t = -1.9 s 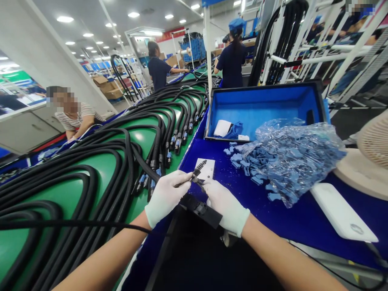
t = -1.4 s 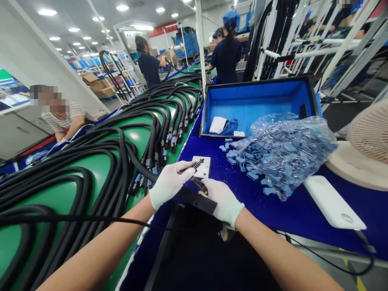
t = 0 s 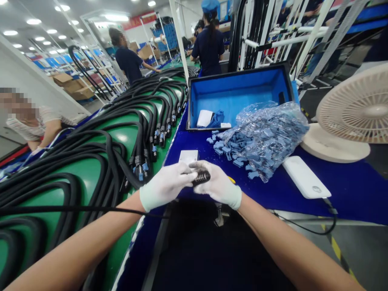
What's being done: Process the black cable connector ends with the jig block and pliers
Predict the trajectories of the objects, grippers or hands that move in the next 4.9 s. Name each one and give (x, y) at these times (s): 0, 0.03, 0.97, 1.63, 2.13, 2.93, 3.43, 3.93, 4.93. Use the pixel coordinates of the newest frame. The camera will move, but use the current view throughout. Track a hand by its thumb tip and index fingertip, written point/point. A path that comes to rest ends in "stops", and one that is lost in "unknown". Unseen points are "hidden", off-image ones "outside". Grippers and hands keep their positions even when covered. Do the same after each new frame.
yellow-handled pliers: (232, 179) (232, 179) (232, 179) (232, 179) (232, 179) (232, 179) (232, 179) (208, 172) (194, 174)
black corrugated cable with connector: (130, 175) (131, 172) (128, 122) (148, 109) (139, 109) (126, 183) hidden hidden hidden
black corrugated cable with connector: hidden hidden hidden hidden hidden (89, 221) (59, 167) (133, 171) (136, 160)
small blue plastic clip: hidden hidden hidden (189, 150) (175, 151) (118, 235) hidden hidden hidden
left hand: (190, 179)/(196, 179) (191, 179)/(197, 174) (162, 136)/(161, 135) (178, 134)/(176, 132) (167, 135)/(167, 134) (98, 240)/(96, 232) (82, 184)/(92, 173) (170, 181)/(172, 174) (182, 172)/(185, 167)
right hand: (195, 188)/(189, 165) (196, 188)/(190, 164) (217, 142)/(218, 142) (190, 152)/(186, 150) (172, 157)/(180, 158) (174, 164)/(173, 164) (143, 227)/(138, 210) (207, 185)/(213, 180) (202, 189)/(191, 183)

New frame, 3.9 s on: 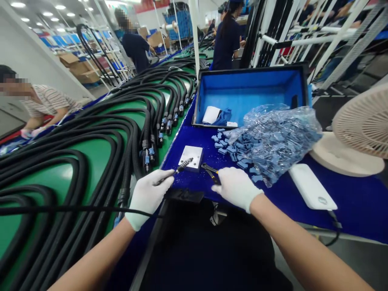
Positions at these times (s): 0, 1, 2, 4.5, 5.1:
yellow-handled pliers: (213, 174) (198, 174) (217, 167) (223, 185) (223, 185)
black corrugated cable with connector: (137, 166) (142, 155) (141, 148) (167, 94) (141, 101)
small blue plastic clip: hidden hidden hidden (194, 153) (167, 151)
left hand: (173, 179)/(176, 172) (187, 171)/(190, 166) (192, 148)/(194, 142) (186, 133)/(184, 131) (159, 133)/(160, 136)
right hand: (211, 186)/(216, 182) (205, 190)/(194, 183) (217, 179)/(215, 170) (195, 157)/(192, 157) (177, 153)/(184, 156)

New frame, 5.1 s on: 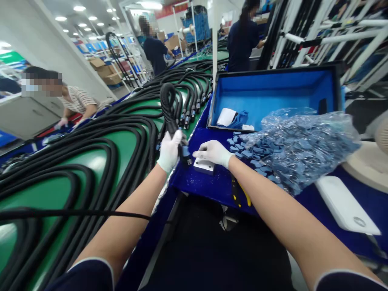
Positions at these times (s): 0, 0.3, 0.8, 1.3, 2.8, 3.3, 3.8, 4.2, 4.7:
yellow-handled pliers: (238, 190) (238, 190) (238, 190) (238, 190) (222, 182) (223, 184) (224, 183) (225, 182) (221, 180)
black corrugated cable with connector: (166, 101) (150, 156) (150, 156) hidden hidden hidden hidden hidden hidden
black corrugated cable with connector: hidden hidden hidden (128, 162) (159, 154) (161, 153) (163, 155) (168, 158) (167, 157)
small blue plastic clip: (185, 150) (147, 193) hidden hidden hidden hidden hidden hidden hidden
left hand: (179, 133)/(179, 135) (129, 186)/(130, 186) unknown
right hand: (195, 154)/(201, 156) (199, 157)/(199, 157) (178, 181)/(174, 175) (183, 216)/(177, 206) (224, 199)/(213, 185) (225, 194)/(213, 177) unknown

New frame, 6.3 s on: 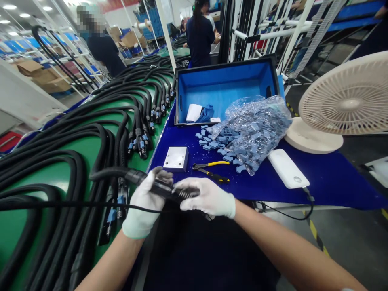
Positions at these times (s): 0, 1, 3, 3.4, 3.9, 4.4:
yellow-handled pliers: (210, 170) (210, 170) (210, 170) (210, 170) (200, 169) (176, 171)
black corrugated cable with connector: (115, 172) (136, 95) (107, 163) hidden hidden hidden
black corrugated cable with connector: hidden hidden (49, 177) (105, 173) (105, 173) (106, 166)
left hand: (157, 173)/(166, 172) (165, 134)/(164, 132) (102, 193)/(105, 201) (158, 198)/(165, 195) (160, 176)/(162, 169) (166, 170)/(169, 165)
right hand: (183, 200)/(177, 186) (176, 152)/(176, 152) (128, 226)/(120, 201) (178, 199)/(180, 205) (205, 175)/(205, 176) (192, 189)/(175, 184)

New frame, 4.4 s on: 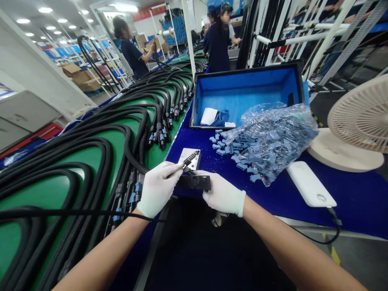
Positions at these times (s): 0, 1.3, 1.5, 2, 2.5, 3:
yellow-handled pliers: (193, 172) (196, 171) (211, 167) (212, 169) (214, 171) (216, 174)
black corrugated cable with connector: (132, 160) (140, 158) (138, 155) (148, 158) (141, 170) (127, 155)
left hand: (183, 170)/(186, 166) (196, 163)/(197, 156) (191, 154)/(191, 149) (198, 176)/(204, 168) (201, 182)/(202, 151) (162, 163)/(164, 160)
right hand: (206, 192)/(190, 184) (203, 184)/(202, 185) (215, 181)/(208, 175) (206, 183)/(207, 165) (205, 189)/(203, 167) (195, 185)/(195, 179)

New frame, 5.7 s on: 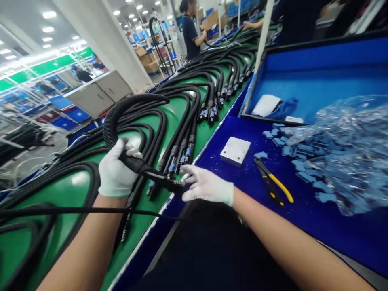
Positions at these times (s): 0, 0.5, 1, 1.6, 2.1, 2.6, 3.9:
yellow-handled pliers: (272, 181) (272, 181) (272, 168) (254, 163) (253, 168) (252, 165) (313, 182)
black corrugated cable with connector: (111, 125) (183, 157) (185, 148) (187, 142) (189, 145) (193, 144) (192, 156)
left hand: (129, 143)/(131, 143) (218, 179)/(223, 173) (240, 155)/(237, 150) (237, 150)/(235, 143) (242, 155)/(244, 148) (254, 147)/(252, 142) (259, 184)/(270, 150)
right hand: (185, 199)/(181, 169) (252, 191)/(255, 188) (276, 181)/(270, 178) (263, 181)/(245, 158) (257, 181)/(248, 178) (256, 177)/(253, 175) (268, 195)/(265, 159)

